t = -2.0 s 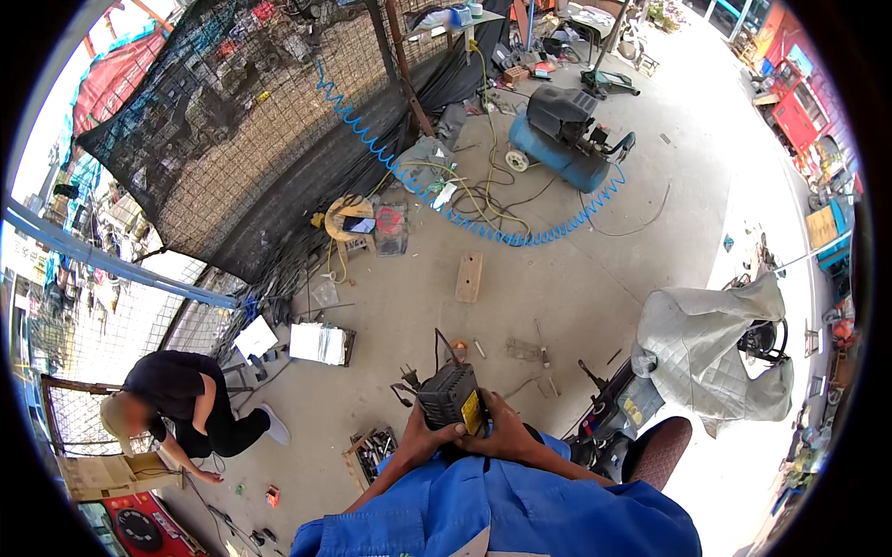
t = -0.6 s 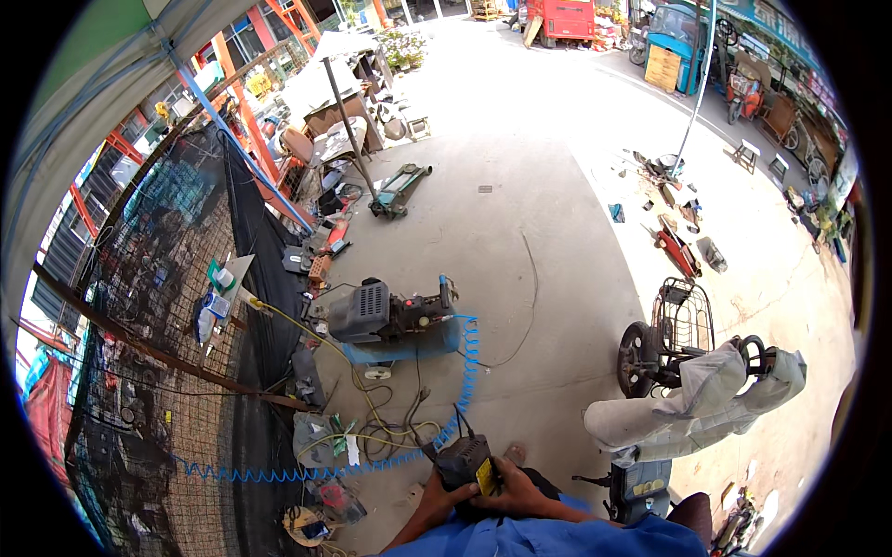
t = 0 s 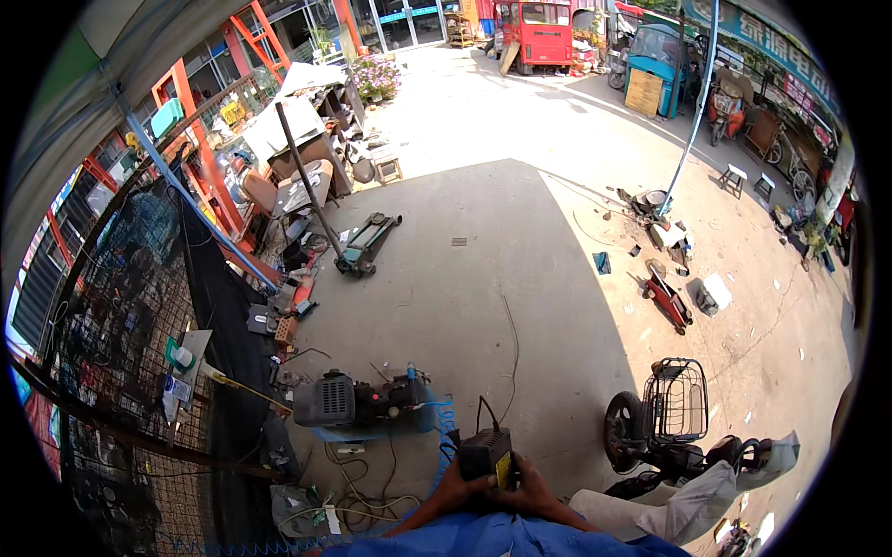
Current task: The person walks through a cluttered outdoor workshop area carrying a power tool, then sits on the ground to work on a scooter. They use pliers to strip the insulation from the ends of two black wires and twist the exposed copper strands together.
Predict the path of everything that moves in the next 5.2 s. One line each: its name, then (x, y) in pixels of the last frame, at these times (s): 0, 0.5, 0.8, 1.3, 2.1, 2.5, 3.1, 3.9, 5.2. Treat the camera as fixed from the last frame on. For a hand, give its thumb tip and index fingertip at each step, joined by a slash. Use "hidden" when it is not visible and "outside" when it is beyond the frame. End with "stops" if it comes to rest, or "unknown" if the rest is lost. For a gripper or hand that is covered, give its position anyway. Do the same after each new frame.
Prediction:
black battery charger with yellow label and cord: (486, 458) (505, 355) (525, 290) (554, 210) (527, 132) (519, 105) (502, 80) (493, 61) (472, 45)
left hand: (494, 479)/(483, 444) (508, 377)/(499, 357) (526, 299)/(517, 297) (556, 211)/(547, 217) (531, 127)/(527, 136) (524, 103)/(520, 110) (506, 76)/(503, 79) (497, 59)/(493, 63) (475, 45)/(473, 48)
right hand: (487, 491)/(506, 454) (506, 379)/(522, 362) (529, 305)/(540, 298) (556, 216)/(565, 217) (530, 134)/(535, 139) (524, 103)/(526, 109) (505, 81)/(510, 87) (496, 57)/(498, 64) (474, 41)/(476, 47)

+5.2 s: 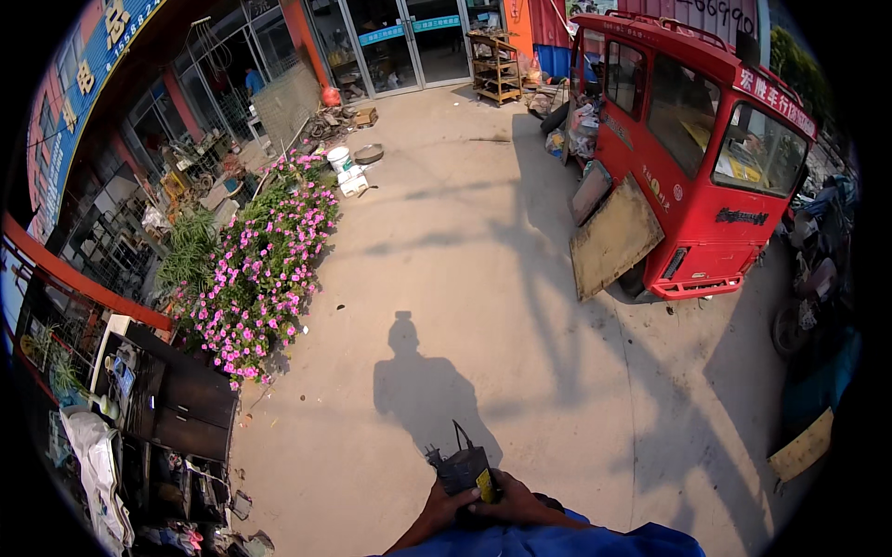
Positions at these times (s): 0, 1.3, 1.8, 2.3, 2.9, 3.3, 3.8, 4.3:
black battery charger with yellow label and cord: (466, 475) (423, 179) (417, 136) (419, 117) (431, 91) (433, 82) (440, 71) (448, 61)
left hand: (477, 491)/(468, 464) (428, 176)/(426, 179) (421, 134)/(421, 137) (422, 116)/(421, 119) (433, 91)/(432, 94) (434, 80)/(435, 83) (442, 71)/(442, 74) (449, 61)/(449, 64)
right hand: (469, 509)/(485, 474) (425, 182)/(435, 187) (417, 139)/(427, 144) (419, 115)/(425, 122) (430, 89)/(436, 96) (431, 80)/(437, 86) (440, 68)/(444, 75) (448, 58)/(451, 63)

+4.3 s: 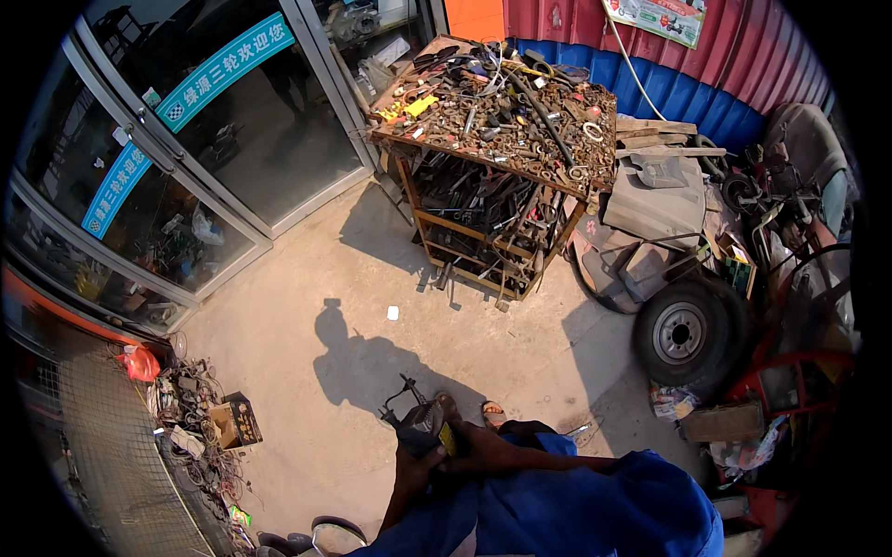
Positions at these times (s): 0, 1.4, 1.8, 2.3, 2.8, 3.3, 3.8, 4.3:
black battery charger with yellow label and cord: (425, 432) (393, 318) (406, 302) (411, 305) (412, 309) (417, 327) (375, 399) (352, 516)
roll of black electrical tape: hidden (536, 65) (536, 65) (520, 71) (531, 59) (515, 39) (412, 127) (324, 373)
left hand: (442, 449)/(429, 424) (405, 330)/(397, 315) (421, 309)/(408, 300) (423, 309)/(411, 303) (426, 313)/(412, 307) (430, 334)/(416, 327) (392, 397)/(372, 392) (349, 509)/(343, 513)
right hand: (444, 467)/(443, 431) (445, 276)/(439, 257) (539, 81)/(535, 79) (522, 82)/(523, 82) (528, 64)/(528, 67) (524, 28)/(512, 36) (402, 110)/(401, 114) (311, 372)/(318, 371)

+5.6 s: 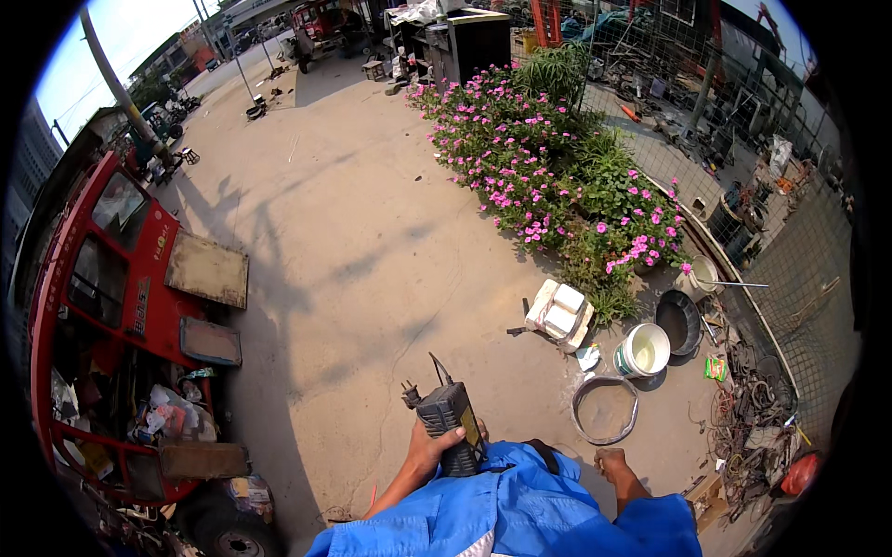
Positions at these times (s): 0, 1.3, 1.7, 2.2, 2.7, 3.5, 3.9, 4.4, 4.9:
black battery charger with yellow label and cord: (450, 422) (353, 142) (344, 127) (332, 100) (316, 86) (303, 76) (295, 71) (292, 69) (293, 63)
left hand: (468, 432)/(465, 407) (359, 135)/(360, 142) (348, 121)/(347, 130) (335, 94)/(333, 103) (319, 81)/(318, 88) (304, 72)/(304, 79) (296, 67)/(297, 72) (294, 66)/(293, 71) (293, 61)/(294, 65)
right hand: (596, 449)/(595, 459) (485, 224)/(488, 230) (447, 184)/(451, 190) (409, 111)/(410, 112) (393, 131)/(393, 131) (355, 83)/(357, 85) (347, 88)/(347, 89) (340, 85)/(341, 84) (332, 72)/(333, 72)

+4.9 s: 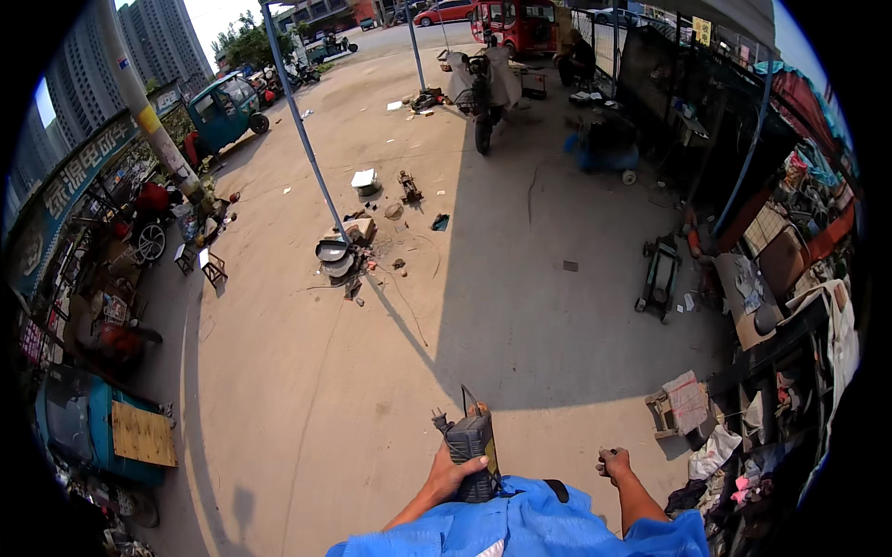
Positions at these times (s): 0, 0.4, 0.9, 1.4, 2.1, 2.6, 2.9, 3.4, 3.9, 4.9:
black battery charger with yellow label and cord: (472, 453) (475, 329) (478, 215) (486, 155) (488, 113) (504, 91) (513, 80) (525, 73) (539, 61) (545, 55)
left hand: (483, 458)/(476, 434) (486, 329)/(479, 321) (488, 212)/(481, 217) (491, 151)/(488, 156) (494, 111)/(492, 116) (507, 90)/(506, 94) (517, 77)/(517, 83) (528, 71)/(527, 75) (541, 59)/(541, 64) (548, 53)/(548, 57)
right hand: (599, 453)/(601, 457) (573, 444)/(572, 454) (586, 320)/(584, 328) (575, 238)/(575, 244) (549, 218)/(553, 222) (558, 135)/(559, 140) (563, 150)/(557, 153) (556, 132)/(557, 134) (587, 114)/(589, 117) (584, 98)/(583, 101)

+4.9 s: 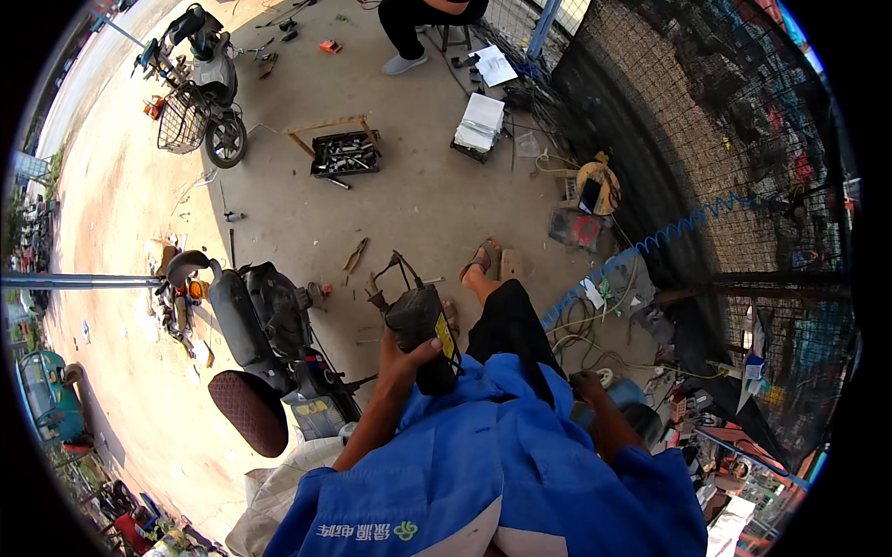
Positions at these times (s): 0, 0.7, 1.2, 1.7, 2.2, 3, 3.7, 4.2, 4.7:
black battery charger with yellow label and cord: (422, 334) (421, 310) (428, 310) (436, 300) (438, 285) (440, 266) (419, 255) (415, 264) (414, 265)
left hand: (439, 341)/(428, 311) (435, 322)/(424, 294) (443, 321)/(437, 294) (457, 308)/(449, 280) (452, 289)/(434, 275) (450, 262)/(437, 266) (427, 256)/(414, 254) (424, 264)/(408, 254) (421, 260)/(405, 250)
right hand: (573, 374)/(570, 380) (559, 363)/(556, 370) (557, 378)/(554, 383) (565, 359)/(562, 364) (577, 298)/(577, 304) (562, 295)/(564, 299) (539, 278)/(543, 282) (523, 256)/(528, 258) (442, 219)/(442, 212)

